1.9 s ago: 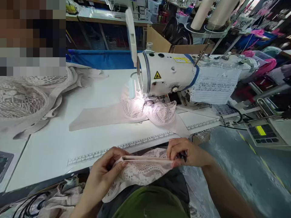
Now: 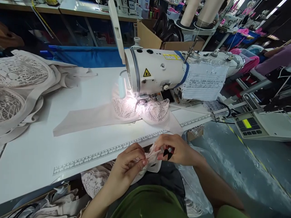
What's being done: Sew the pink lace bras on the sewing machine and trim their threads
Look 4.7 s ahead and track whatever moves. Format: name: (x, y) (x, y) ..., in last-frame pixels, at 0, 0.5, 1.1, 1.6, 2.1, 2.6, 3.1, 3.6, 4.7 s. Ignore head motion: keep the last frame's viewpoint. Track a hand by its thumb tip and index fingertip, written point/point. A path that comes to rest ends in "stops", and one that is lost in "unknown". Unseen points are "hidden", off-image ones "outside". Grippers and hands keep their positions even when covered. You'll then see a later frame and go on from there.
pink lace bra: (143, 168) (148, 164) (151, 163) (152, 164) (152, 165) (151, 165) (152, 166) (147, 165) (123, 171)
black thread snips: (168, 152) (171, 146) (175, 140) (162, 142) (155, 146) (155, 146) (155, 147) (169, 147) (151, 153)
left hand: (146, 157)/(143, 169) (148, 154)/(142, 167) (154, 149)/(155, 154) (154, 148)/(155, 155) (154, 150)/(154, 156) (154, 151)/(153, 157) (155, 151)/(155, 157) (151, 148)/(151, 152) (106, 175)/(106, 180)
right hand: (155, 158)/(159, 154) (160, 148)/(166, 149) (167, 137)/(164, 148) (163, 140)/(152, 145) (153, 153)/(157, 149) (152, 153)/(156, 150) (153, 153)/(155, 150) (161, 152)/(160, 150) (151, 154)/(151, 154)

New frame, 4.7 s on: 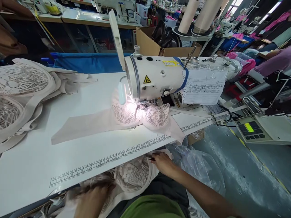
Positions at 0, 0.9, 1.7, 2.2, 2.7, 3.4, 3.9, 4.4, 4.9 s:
pink lace bra: (123, 180) (129, 161) stops
pink lace bra: (141, 117) (138, 115) (135, 113) (135, 112) (135, 113) (136, 114) (134, 113) (135, 111) (132, 110)
black thread snips: (152, 159) (157, 110) (149, 117) (148, 117) (149, 113) (150, 118) (147, 119) (148, 118) (149, 121)
left hand: (105, 184)/(105, 189) (133, 121)/(139, 121) (127, 116)/(136, 115) (126, 113)/(134, 115) (126, 113)/(134, 114) (133, 124)/(140, 116) (128, 116)/(137, 111) (137, 121)/(141, 121) (135, 116)/(139, 118)
right hand: (152, 160)/(152, 160) (154, 110)/(152, 109) (153, 116)/(141, 113) (152, 116)/(144, 112) (146, 114)/(147, 112) (154, 114)/(143, 113) (152, 116)/(141, 114) (151, 116)/(142, 114) (148, 114)/(142, 118)

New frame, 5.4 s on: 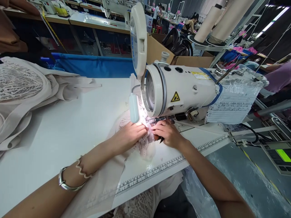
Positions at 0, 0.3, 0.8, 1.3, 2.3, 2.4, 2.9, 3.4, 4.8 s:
pink lace bra: (141, 124) (140, 122) (139, 120) (137, 119) (130, 115) (129, 115) (126, 111) (119, 104) (122, 98)
pink lace bra: (9, 104) (9, 104) (9, 104) (9, 104) (9, 104) (9, 104) (9, 104) (9, 104) outside
left hand: (140, 132)/(146, 135) (140, 132)/(148, 132) (145, 134)/(145, 129) (145, 133)/(145, 131) (141, 132)/(149, 130) (141, 133)/(149, 130) (133, 127)/(146, 127) (131, 121)/(133, 111) unknown
right hand: (157, 130)/(151, 134) (158, 129)/(150, 131) (160, 129)/(150, 131) (155, 133)/(152, 135) (163, 127)/(155, 131) (161, 128)/(154, 131) (161, 127)/(155, 133) (165, 130)/(158, 136) (139, 213)/outside

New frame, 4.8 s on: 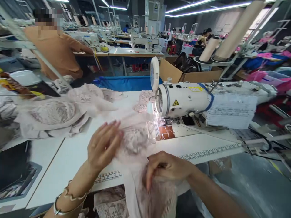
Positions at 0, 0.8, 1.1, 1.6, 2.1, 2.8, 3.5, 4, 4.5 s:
pink lace bra: (141, 159) (152, 161) (149, 159) (156, 156) (170, 151) (168, 152) (168, 154) stops
black thread snips: hidden (159, 155) (152, 154) (159, 157) (173, 136) (166, 132) (162, 134) stops
right hand: (151, 172)/(153, 190) (151, 151)/(161, 160) (153, 152)/(152, 155) (161, 157)/(162, 159) (175, 138)/(177, 143) (165, 131)/(165, 132) (164, 130)/(162, 132) (165, 133)/(160, 128) (166, 133)/(160, 127)

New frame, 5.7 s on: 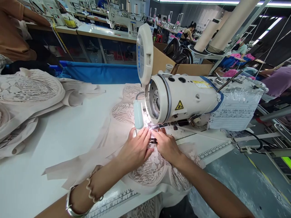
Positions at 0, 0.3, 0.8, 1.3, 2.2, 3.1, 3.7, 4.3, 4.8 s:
pink lace bra: (165, 163) (164, 164) (162, 163) (158, 158) (155, 153) (154, 148) (156, 147) (155, 143) (153, 139)
black thread snips: (154, 141) (153, 139) (153, 139) (165, 147) (159, 141) (160, 139) (169, 148) (163, 141) (163, 135)
left hand: (153, 146)/(151, 132) (151, 146)/(151, 135) (141, 144)/(149, 144) (148, 147)/(149, 143) (153, 149)/(152, 143) (150, 146)/(151, 138) (151, 146)/(152, 139) (149, 143)/(151, 136) (142, 129)/(145, 127)
right hand: (160, 138)/(150, 130) (160, 138)/(152, 134) (158, 136)/(151, 134) (165, 145)/(161, 146) (162, 140)/(152, 132) (164, 135)/(152, 133) (171, 139)/(159, 139) (166, 136)/(155, 136) (164, 131)/(162, 126)

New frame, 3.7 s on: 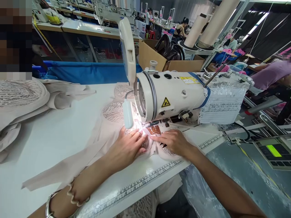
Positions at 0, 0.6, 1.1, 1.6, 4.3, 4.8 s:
pink lace bra: (116, 103) (116, 103) (116, 103) (96, 97) outside outside
pink lace bra: (149, 145) (148, 141) (147, 137) stops
black thread snips: (163, 145) (157, 138) (157, 132) hidden (184, 199) (177, 190)
left hand: (144, 144)/(146, 137) (142, 141)/(144, 134) (135, 128)/(139, 125) (38, 81)/(77, 83) outside (119, 216)/outside
right hand: (165, 136)/(153, 137) (160, 133)/(149, 134) (158, 129)/(156, 124) (137, 169)/(139, 177) outside/(184, 214) (177, 210)/(182, 197)

